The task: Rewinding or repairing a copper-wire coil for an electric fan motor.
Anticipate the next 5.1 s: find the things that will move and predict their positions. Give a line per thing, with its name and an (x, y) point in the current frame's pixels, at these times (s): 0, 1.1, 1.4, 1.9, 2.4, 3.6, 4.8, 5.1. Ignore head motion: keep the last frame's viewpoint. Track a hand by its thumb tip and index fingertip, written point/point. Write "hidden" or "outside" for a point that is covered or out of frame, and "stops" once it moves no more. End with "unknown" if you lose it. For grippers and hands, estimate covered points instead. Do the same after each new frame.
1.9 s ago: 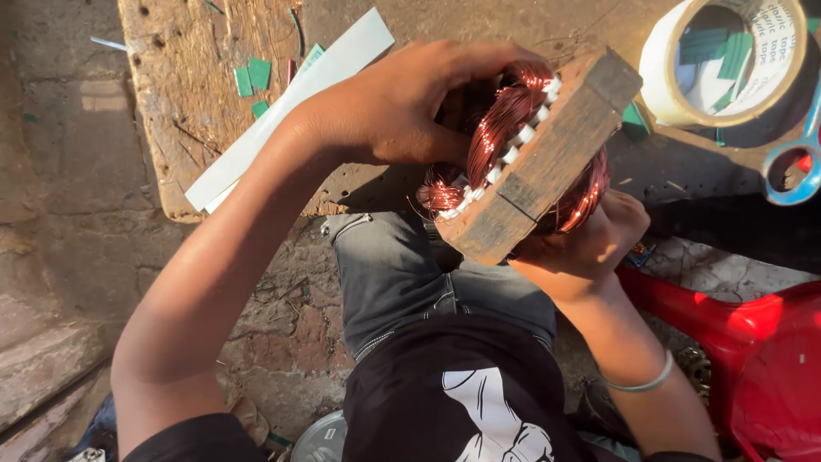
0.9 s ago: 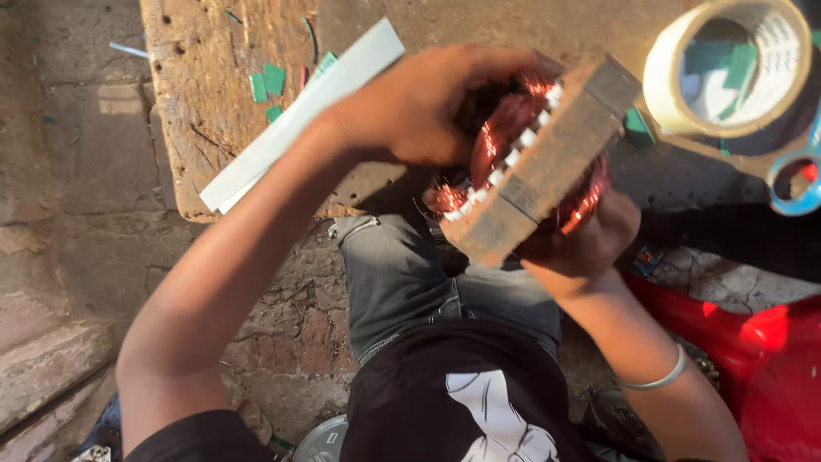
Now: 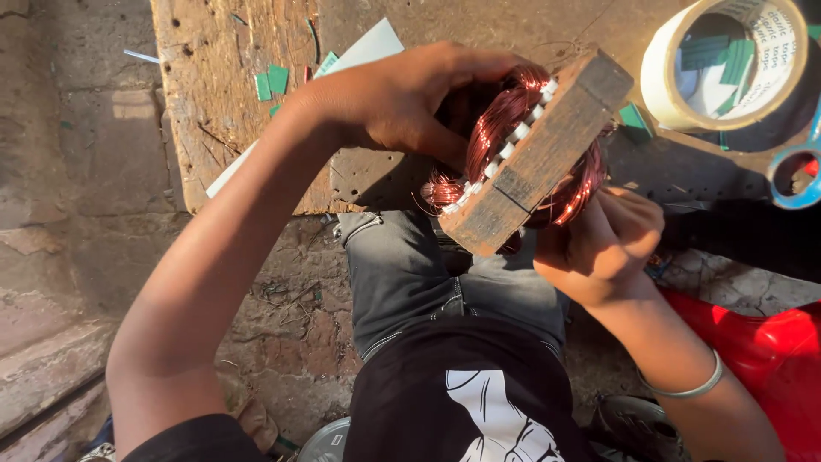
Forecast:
fan motor stator with copper windings: (530, 151) (539, 162) (534, 152) (532, 157) (534, 154) (543, 162) stops
left hand: (478, 182)/(548, 85) (486, 161)/(550, 73) (491, 170)/(546, 87) (493, 158)/(553, 77) (500, 129)/(540, 70) (511, 139)/(546, 74) (522, 142)/(536, 85) (516, 132)/(536, 74)
right hand: (538, 197)/(554, 190) (475, 223)/(555, 142) (535, 204)/(573, 189) (519, 198)/(530, 163) (503, 202)/(521, 177) (495, 213)/(532, 179) (524, 220)/(501, 207) (537, 222)/(521, 212)

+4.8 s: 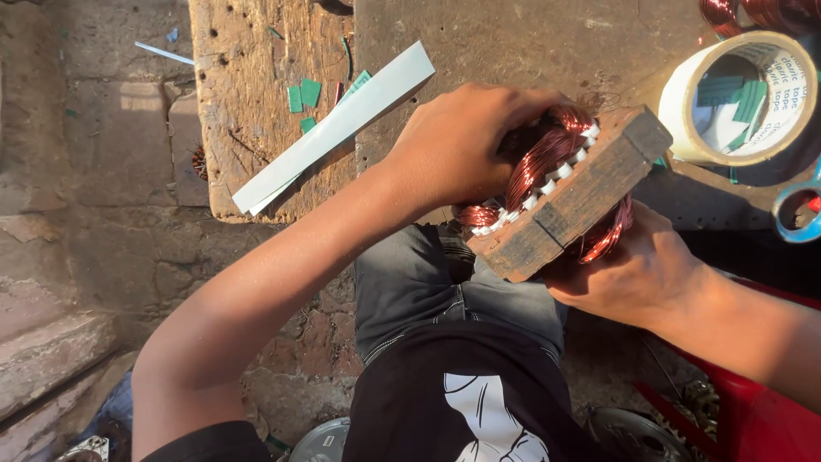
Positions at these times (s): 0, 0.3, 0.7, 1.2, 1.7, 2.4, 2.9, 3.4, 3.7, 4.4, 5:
fan motor stator with copper windings: (564, 190) (562, 186) (573, 196) (561, 186) (565, 179) (571, 186) (580, 185) (576, 179) stops
left hand: (548, 164)/(565, 108) (543, 154)/(565, 98) (518, 167)/(573, 102) (535, 162)/(582, 109) (555, 154)/(574, 103) (527, 168)/(555, 109) (527, 174)/(553, 115) (522, 172)/(547, 114) (522, 172)/(547, 114) (523, 155)/(556, 94) (528, 153)/(556, 97)
right hand: (545, 240)/(524, 226) (557, 242)/(542, 232) (559, 231)/(601, 215) (573, 247)/(563, 232) (561, 254)/(554, 249) (649, 201)/(661, 190) (547, 225)/(613, 178) (638, 185)/(653, 178) (746, 167)/(754, 159) (737, 106)/(756, 61) (742, 91)/(768, 87)

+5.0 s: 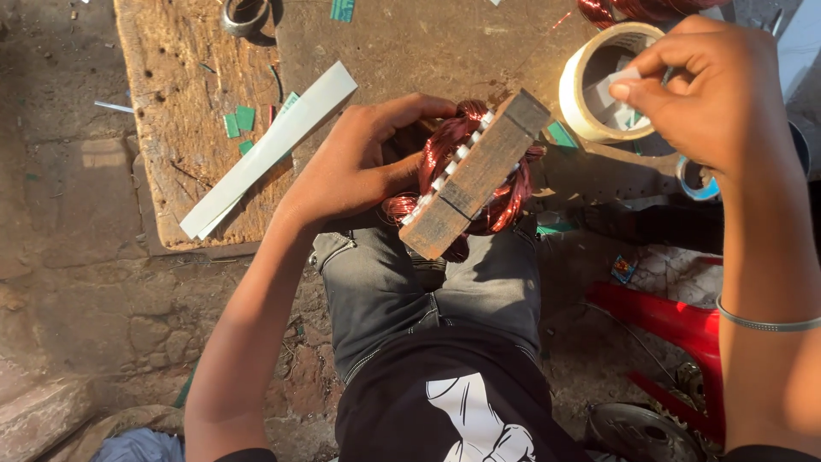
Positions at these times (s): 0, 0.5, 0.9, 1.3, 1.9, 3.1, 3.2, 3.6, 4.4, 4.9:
blue-handled scissors: (700, 177) (700, 177) (700, 177) (736, 111) (627, 338) (572, 354) (604, 339) (706, 143) (700, 162) (700, 162)
small white insulation paper piece: (621, 85) (582, 256) (567, 260) (558, 264) (562, 265) (571, 275) (570, 268) (554, 283) (515, 301) (494, 300)
left hand: (438, 161)/(454, 110) (554, 319)/(534, 264) (555, 269)/(555, 244) (557, 267)/(559, 248) (564, 270)/(561, 247) (576, 281)/(575, 259) (572, 278)/(572, 253) (544, 292)/(543, 268) (504, 315)/(508, 300) (482, 318)/(487, 303)
right hand: (619, 84)/(639, 77) (610, 253)/(614, 250) (757, 206)/(774, 188) (699, 185)/(742, 165) (626, 381)/(577, 336) (531, 392)/(577, 342) (552, 357)/(591, 321) (689, 209)/(703, 170) (537, 306)/(541, 297) (503, 310)/(513, 290)

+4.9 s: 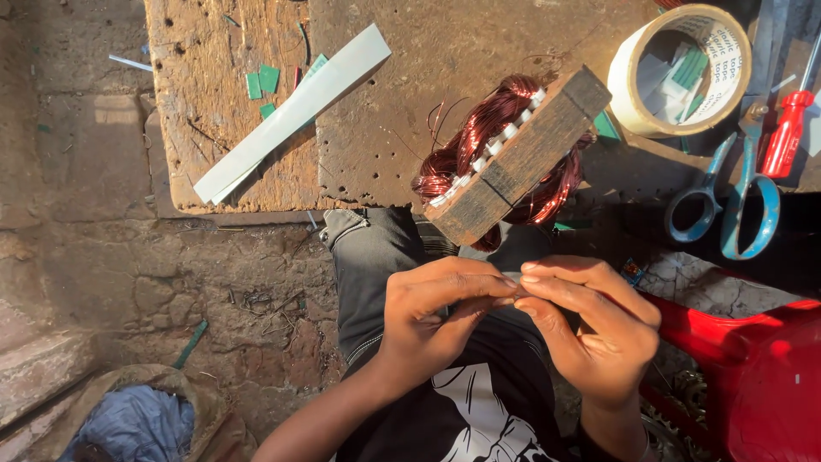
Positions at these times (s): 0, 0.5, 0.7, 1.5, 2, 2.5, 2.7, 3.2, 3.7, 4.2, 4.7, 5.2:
left hand: (499, 300)/(508, 284) (413, 140)/(397, 107) (475, 130)/(474, 63) (467, 144)/(475, 102) (465, 151)/(476, 104) (470, 163)/(486, 107) (474, 160)/(486, 106) (485, 153)/(487, 102) (478, 156)/(486, 101) (485, 160)/(483, 101) (476, 149)/(494, 101) (483, 150)/(494, 104)
right hand: (521, 293)/(536, 273) (546, 209)/(550, 202) (533, 200)/(535, 183) (515, 194)/(524, 176) (479, 198)/(511, 157) (480, 195)/(512, 163) (472, 202)/(505, 176) (473, 192)/(497, 172) (477, 201)/(519, 175) (484, 205)/(511, 178) (499, 194)/(513, 179) (479, 188)/(493, 185)

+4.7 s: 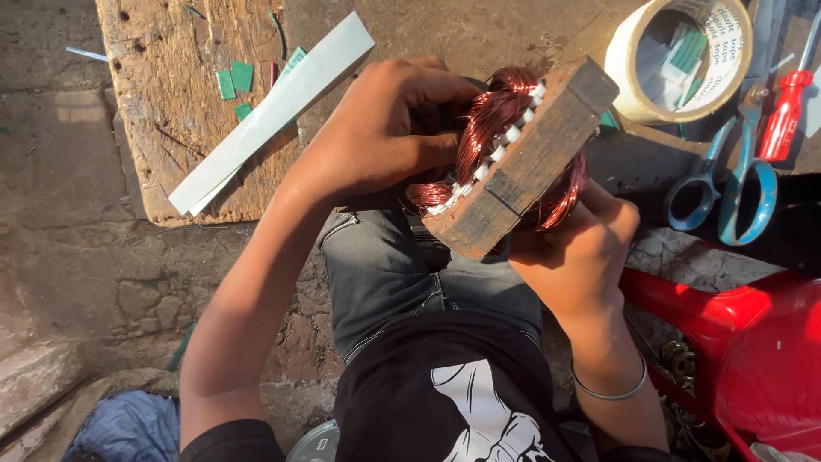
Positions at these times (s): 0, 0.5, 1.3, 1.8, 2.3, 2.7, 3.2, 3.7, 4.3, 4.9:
fan motor stator with copper windings: (516, 157) (512, 155) (503, 150) (510, 158) (503, 154) (503, 153) (524, 165) (528, 176) (510, 164) (503, 160)
left hand: (468, 150)/(485, 97) (476, 151)/(485, 100) (470, 150)/(467, 103) (454, 150)/(483, 97) (468, 145)/(482, 110) (465, 250)/(451, 164) (596, 122)/(467, 143) (612, 151)/(479, 138) (446, 152)/(498, 129) (444, 147)/(482, 130)
right hand: (494, 198)/(510, 182) (473, 191)/(488, 189) (535, 184)/(523, 170) (512, 197)/(516, 177) (506, 224)/(500, 220) (550, 248)/(561, 222) (505, 248)/(511, 215) (511, 237)/(526, 198) (506, 197)/(525, 181) (508, 198)/(523, 179)

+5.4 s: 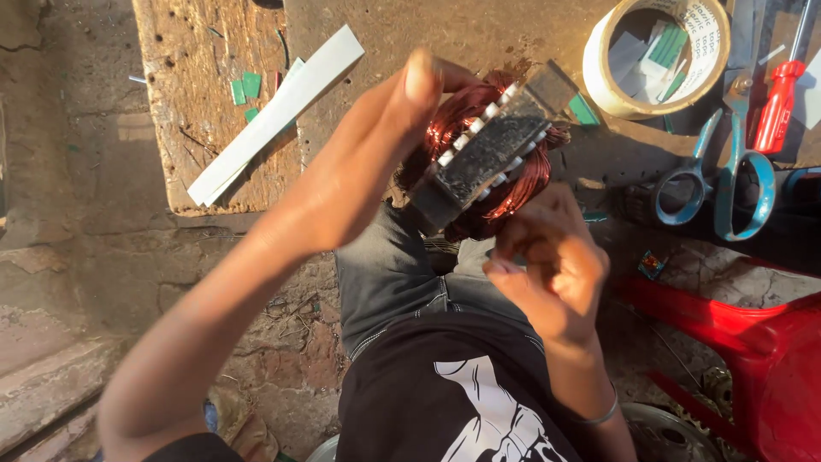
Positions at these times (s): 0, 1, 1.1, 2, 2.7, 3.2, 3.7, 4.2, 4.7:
fan motor stator with copper windings: (491, 150) (490, 161) (490, 150) (496, 143) (491, 135) (499, 147) (499, 161) (511, 157) (526, 160)
left hand: (422, 88)/(478, 114) (369, 109)/(429, 109) (386, 89)/(434, 107) (416, 132)/(434, 131) (415, 131)/(439, 124) (429, 134)/(444, 132) (440, 147)/(448, 132) (452, 137)/(462, 122) (465, 141)/(469, 121)
right hand: (493, 258)/(501, 221) (492, 219)/(495, 222) (496, 218)/(504, 212) (478, 195)/(494, 181) (495, 196)/(498, 175) (582, 196)/(588, 190) (492, 203)/(501, 183) (499, 203)/(490, 192) (511, 203)/(512, 190)

